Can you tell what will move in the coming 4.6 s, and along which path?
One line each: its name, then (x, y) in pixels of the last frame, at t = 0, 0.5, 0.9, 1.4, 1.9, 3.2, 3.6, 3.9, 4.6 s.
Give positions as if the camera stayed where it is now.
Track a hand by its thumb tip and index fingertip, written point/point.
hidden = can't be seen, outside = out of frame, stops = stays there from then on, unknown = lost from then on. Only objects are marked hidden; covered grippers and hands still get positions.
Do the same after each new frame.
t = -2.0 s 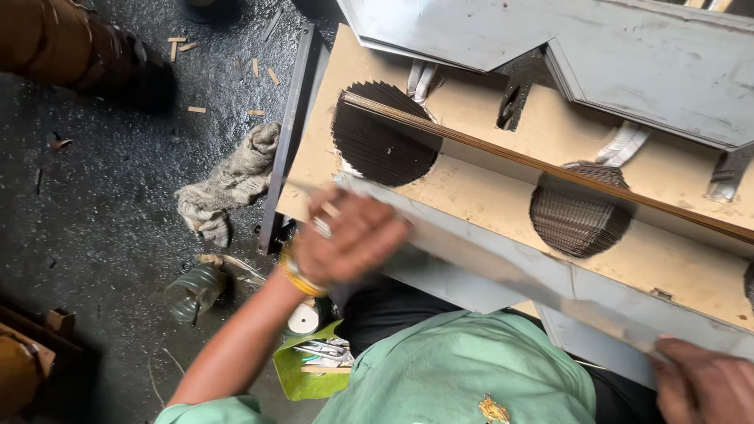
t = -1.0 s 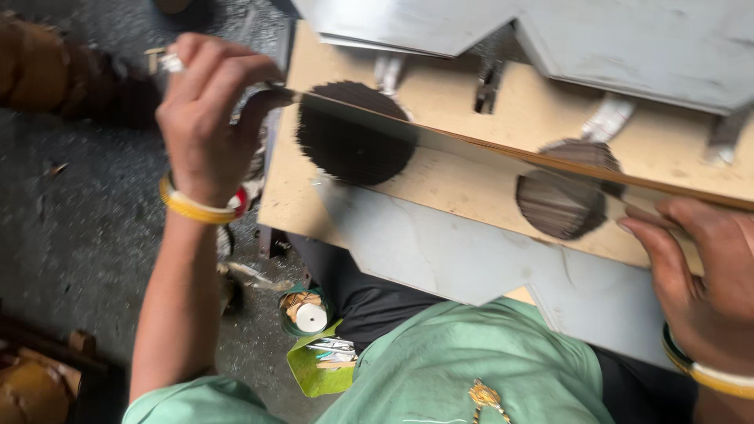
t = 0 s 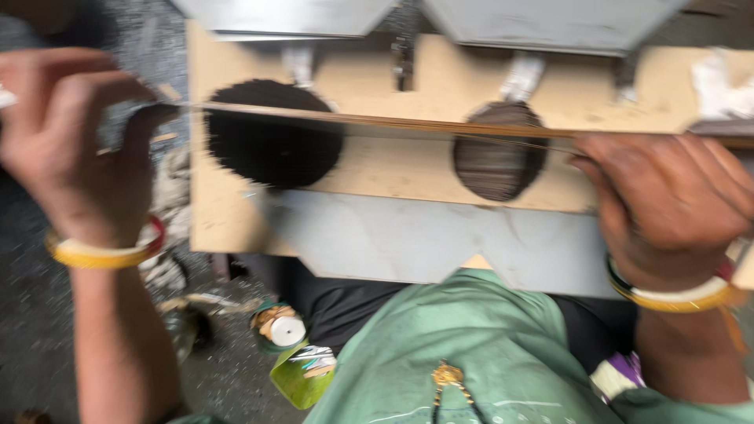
notched grey steel lamination sheet: (479, 230) (479, 230) (479, 230) (479, 230) (479, 230) (479, 230) (472, 236) (475, 237) (482, 248)
left hand: (163, 116)/(138, 108) (199, 134)/(189, 121) (201, 135)/(198, 125) (262, 119)/(261, 122) (277, 119)/(282, 115) (448, 275)/(442, 208) (450, 273)/(440, 208) (452, 275)/(442, 209) (457, 285)/(453, 221)
right hand: (581, 156)/(600, 148) (585, 130)/(595, 125) (595, 139)/(584, 124) (616, 145)/(611, 156) (607, 145)/(605, 149) (488, 268)/(510, 216) (483, 269)/(504, 215) (485, 270)/(507, 218) (492, 284)/(522, 229)

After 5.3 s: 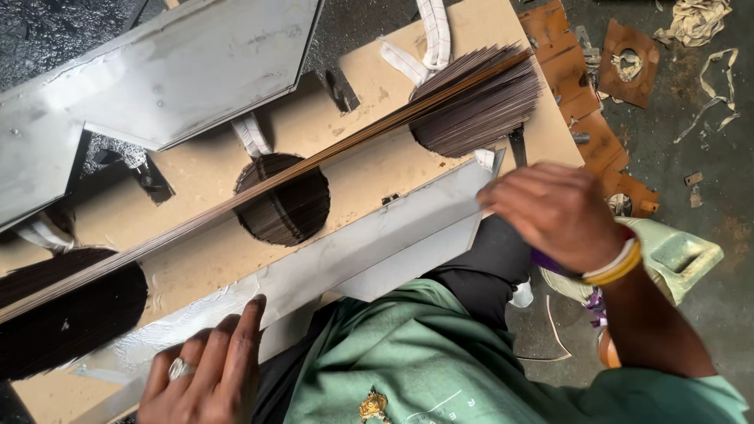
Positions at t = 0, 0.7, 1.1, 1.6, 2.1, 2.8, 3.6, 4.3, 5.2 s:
notched grey steel lamination sheet: (312, 269) (311, 179) (314, 183) (328, 184) (326, 183) (310, 170) (306, 161) (312, 164) (318, 172)
left hand: (243, 330)/(251, 295) (269, 176)/(285, 139) (275, 178)/(300, 131) (279, 185)/(309, 135) (293, 188)/(316, 149) (264, 199)/(261, 176) (255, 188)/(248, 178) (259, 205)/(254, 197) (257, 203)/(255, 200)
right hand: (488, 205)/(487, 197) (588, 43)/(573, 41) (610, 33)/(591, 27) (617, 37)/(594, 23) (633, 29)/(607, 8) (597, 51)/(564, 31) (586, 39)/(560, 29) (570, 43)/(550, 34) (575, 53)/(550, 36)

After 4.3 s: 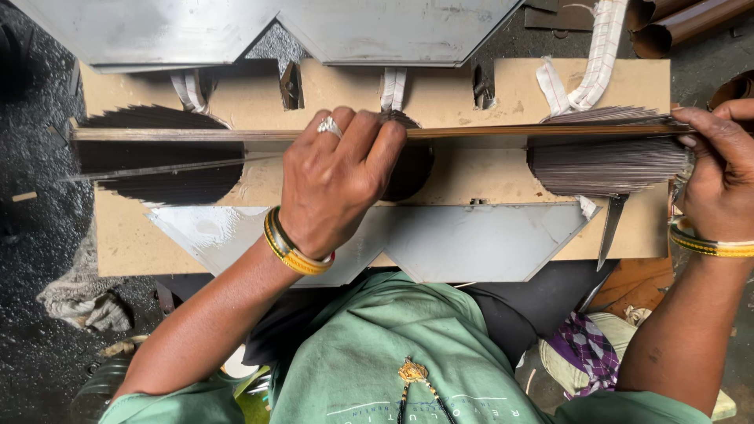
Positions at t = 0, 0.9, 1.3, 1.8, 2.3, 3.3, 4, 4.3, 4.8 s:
notched grey steel lamination sheet: (406, 141) (408, 153) (399, 138) (405, 150) (388, 123) (354, 105) (361, 123) (362, 123) (375, 136)
black-handled knife: (614, 212) (614, 212) (614, 212) (614, 212) (661, 232) (465, 137) (450, 187) (455, 195) (710, 234)
left hand: (379, 149)/(383, 139) (375, 147)/(379, 143) (375, 147)/(370, 141) (343, 143)/(333, 147) (344, 122)/(336, 123) (327, 113)/(329, 103) (329, 133)/(331, 117) (327, 129)/(330, 113) (333, 128)/(334, 106)
right hand: (693, 144)/(681, 128) (693, 155)/(680, 129) (689, 162)/(677, 134) (743, 195)/outside (656, 235)/(658, 224) (437, 137)/(451, 125) (440, 182)/(436, 175) (453, 190)/(447, 184) (718, 235)/(739, 224)

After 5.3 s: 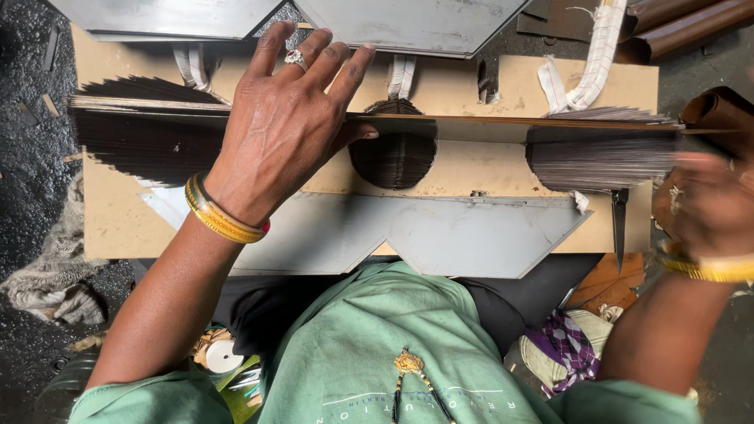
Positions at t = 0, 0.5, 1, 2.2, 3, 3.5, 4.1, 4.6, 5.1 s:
notched grey steel lamination sheet: (397, 122) (375, 113) (385, 136) hidden hidden hidden hidden hidden hidden
notched grey steel lamination sheet: (386, 219) (386, 219) (386, 219) (387, 219) (388, 216) (379, 221) (352, 147) (343, 122) (344, 123)
left hand: (370, 133)/(363, 39) (337, 118)/(332, 32) (328, 144)/(320, 60) (357, 279)/(349, 196) (357, 277)/(340, 196) (344, 243)/(360, 230) (32, 67)/outside (12, 58)/outside outside

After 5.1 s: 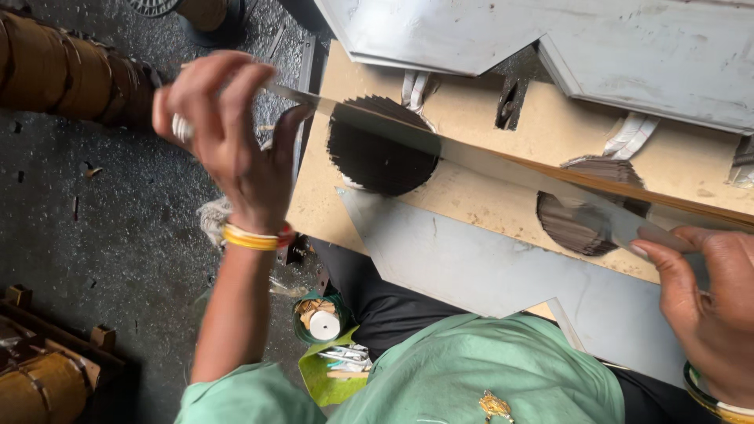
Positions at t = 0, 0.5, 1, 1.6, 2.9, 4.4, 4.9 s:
notched grey steel lamination sheet: (560, 194) (556, 189) (602, 199) (602, 195) (611, 208) hidden hidden
notched grey steel lamination sheet: (549, 276) (549, 276) (549, 276) (549, 276) (549, 276) (535, 287) (646, 240)
left hand: (303, 103)/(261, 80) (304, 92)/(282, 80) (315, 133)/(293, 117) (327, 139)/(311, 122) (482, 198)/(516, 121) (490, 293)/(521, 285) (680, 255)/outside
right hand: (660, 254)/(688, 254) (669, 256)/(689, 248) (711, 252)/(753, 258) (704, 225)/(739, 233) (711, 274)/outside outside/(751, 379) unknown

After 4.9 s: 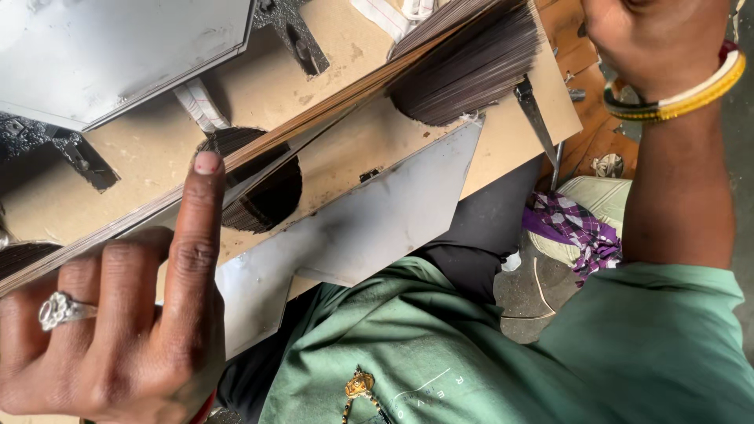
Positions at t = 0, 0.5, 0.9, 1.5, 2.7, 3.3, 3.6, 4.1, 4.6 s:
notched grey steel lamination sheet: (269, 173) (275, 181) (253, 172) (264, 166) (265, 149) (229, 158) (230, 161) hidden hidden
left hand: (146, 244)/(194, 170) (218, 196)/(252, 143) (216, 189)/(211, 156) (236, 174)/(226, 154) (178, 179)/(171, 162) (172, 194)/(51, 92) (180, 256)/(101, 197) (278, 335)/(210, 267) (275, 337)/(211, 274)

